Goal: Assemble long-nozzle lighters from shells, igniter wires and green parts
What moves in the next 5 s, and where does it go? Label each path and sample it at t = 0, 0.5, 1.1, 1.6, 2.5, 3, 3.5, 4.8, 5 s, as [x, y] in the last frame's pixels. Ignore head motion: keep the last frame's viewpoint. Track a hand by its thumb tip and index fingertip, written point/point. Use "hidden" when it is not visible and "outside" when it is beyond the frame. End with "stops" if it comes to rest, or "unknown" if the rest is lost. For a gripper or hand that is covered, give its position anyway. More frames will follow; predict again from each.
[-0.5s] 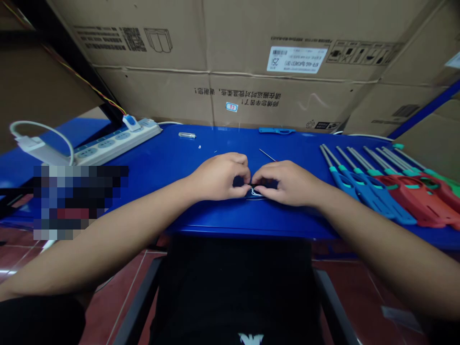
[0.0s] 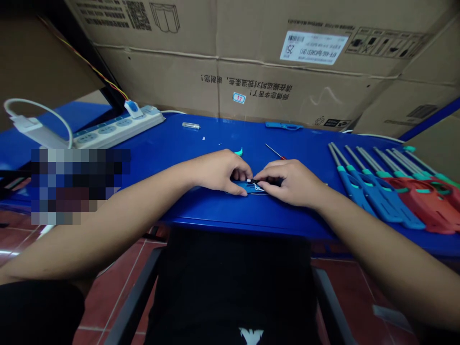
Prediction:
lighter nozzle with white igniter wires: [259, 187] [263, 189] [276, 194] [277, 194] [267, 190] [265, 190] [266, 191] [281, 191] [280, 190]
blue lighter shell half: [249, 188] [251, 189] [262, 188] [265, 188] [262, 185] [262, 185] [261, 186] [267, 190] [267, 190]
left hand: [244, 195]/[251, 182] [244, 193]/[253, 188] [254, 189]/[254, 186] [257, 190]/[262, 191] [256, 189]/[261, 191] [255, 190]/[261, 191] [256, 196]/[259, 195] [266, 199]/[259, 196] [266, 200]/[260, 196]
right hand: [260, 183]/[251, 182] [263, 182]/[255, 184] [285, 198]/[282, 198] [287, 198]/[278, 197] [275, 190]/[265, 192] [273, 191]/[264, 192] [274, 192]/[268, 195] [292, 191]/[278, 188] [291, 190]/[278, 189]

